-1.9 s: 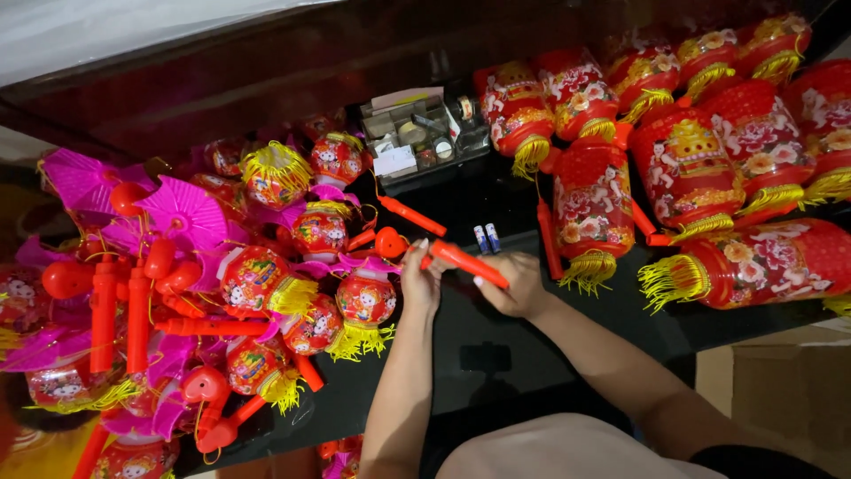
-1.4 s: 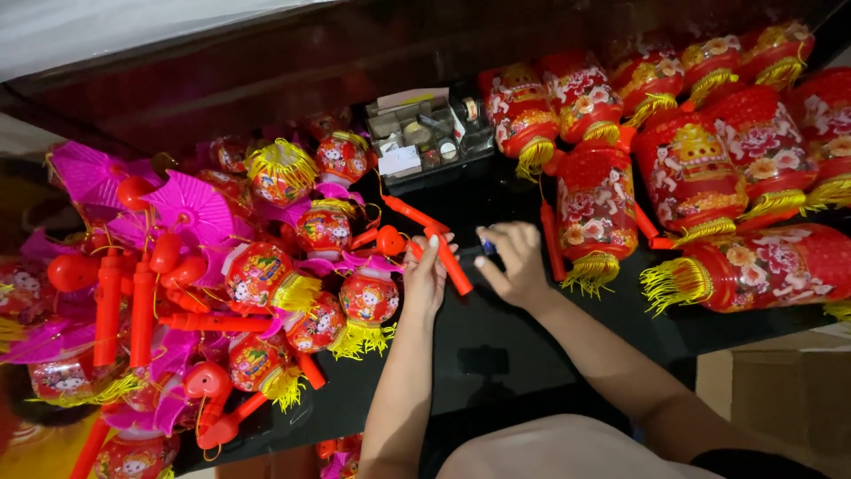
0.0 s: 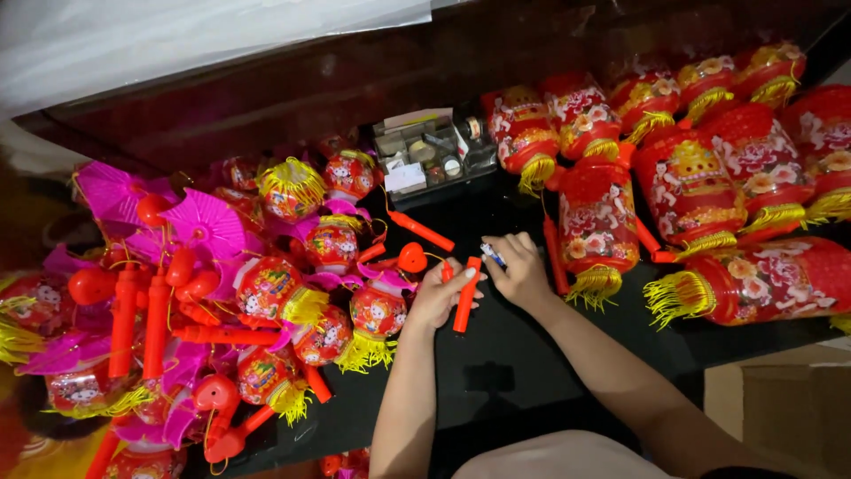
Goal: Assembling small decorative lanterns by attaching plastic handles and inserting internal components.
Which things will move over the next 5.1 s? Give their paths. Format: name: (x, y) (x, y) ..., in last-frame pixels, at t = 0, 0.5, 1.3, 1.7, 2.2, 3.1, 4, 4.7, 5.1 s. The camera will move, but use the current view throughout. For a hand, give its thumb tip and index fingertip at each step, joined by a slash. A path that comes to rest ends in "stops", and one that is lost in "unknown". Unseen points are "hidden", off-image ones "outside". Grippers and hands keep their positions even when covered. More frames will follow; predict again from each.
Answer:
left hand: (476, 268)/(459, 277) (480, 279)/(460, 279) (481, 282)/(458, 280) (482, 282)/(459, 278) (487, 289)/(461, 282) (487, 298)/(461, 284) (484, 285)/(458, 279) (472, 274)/(451, 272) (471, 274)/(451, 272)
right hand: (485, 254)/(483, 240) (494, 250)/(500, 239) (499, 249)/(502, 237) (498, 251)/(502, 238) (498, 248)/(501, 237) (492, 259)/(496, 248) (495, 253)/(488, 252) (464, 307)/(479, 289) (471, 297)/(477, 270)

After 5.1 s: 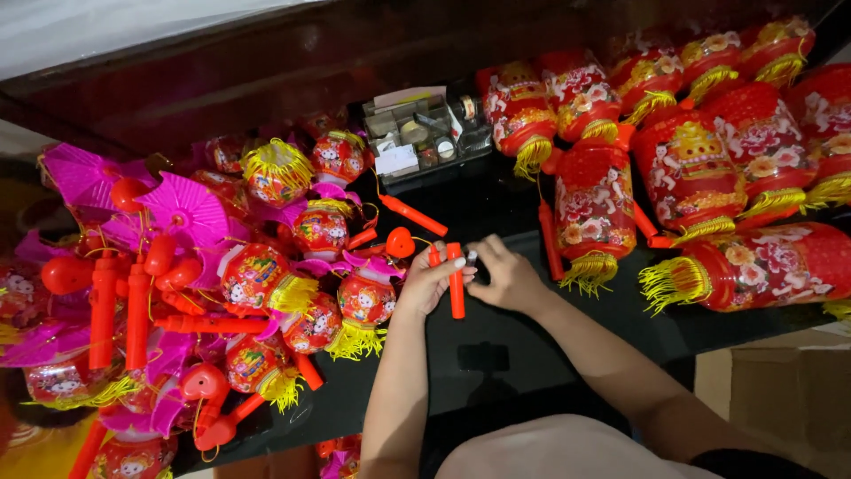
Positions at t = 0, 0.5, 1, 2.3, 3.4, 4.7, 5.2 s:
red plastic handle tube: (456, 281) (457, 284) (461, 292) (462, 290) (457, 260) (469, 256) (469, 254)
blue and white battery: (472, 257) (481, 245) (490, 241) (476, 247) hidden hidden hidden
left hand: (464, 262)/(444, 260) (468, 267)/(445, 263) (479, 281)/(455, 271) (480, 281)/(453, 271) (465, 253)/(439, 260) (448, 243)/(447, 229) (447, 240)/(445, 225)
right hand: (464, 286)/(470, 258) (484, 263)/(478, 227) (485, 248)/(494, 224) (478, 255)/(477, 232) (456, 289)/(461, 230) (467, 264)/(463, 246) (470, 260)/(462, 246)

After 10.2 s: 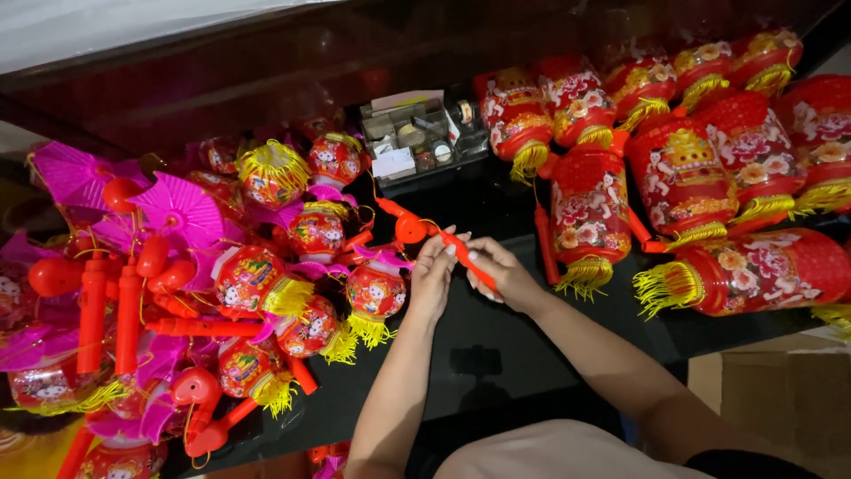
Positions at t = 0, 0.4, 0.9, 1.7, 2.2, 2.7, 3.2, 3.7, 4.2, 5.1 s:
red plastic handle tube: (475, 267) (475, 265) (479, 270) (504, 290) (544, 269) (516, 254) (509, 254) (493, 271) (509, 278) (504, 282)
small round red lantern with pink top: (375, 289) (379, 286) (380, 278) (445, 244) (458, 264) (466, 307) (442, 282) (446, 277) (434, 289) (437, 283)
left hand: (455, 246)/(454, 229) (459, 251)/(456, 227) (460, 256)/(459, 232) (422, 339)/(484, 296) (412, 270)/(427, 216) (444, 301)/(470, 269) (411, 272)/(453, 248) (423, 273)/(446, 248) (404, 264)/(453, 247) (405, 277)/(437, 260)
right hand: (470, 257)/(462, 253) (474, 254)/(463, 264) (477, 254)/(464, 270) (537, 292)/(516, 310) (517, 244)/(531, 247) (524, 240)/(499, 261) (512, 233)/(481, 230) (490, 253)/(473, 250) (504, 256)/(482, 252) (494, 257)/(479, 244)

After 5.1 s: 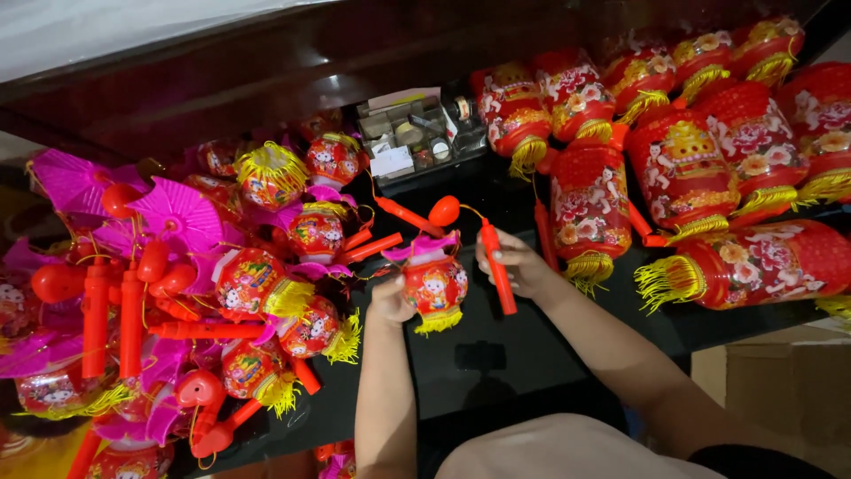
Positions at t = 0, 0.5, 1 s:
small round red lantern with pink top: (435, 282) (445, 298) (432, 295)
left hand: (404, 276)/(435, 258) (428, 319)/(450, 268) (410, 274)/(441, 269)
right hand: (491, 255)/(476, 242) (489, 265)/(479, 260) (482, 261)/(475, 262)

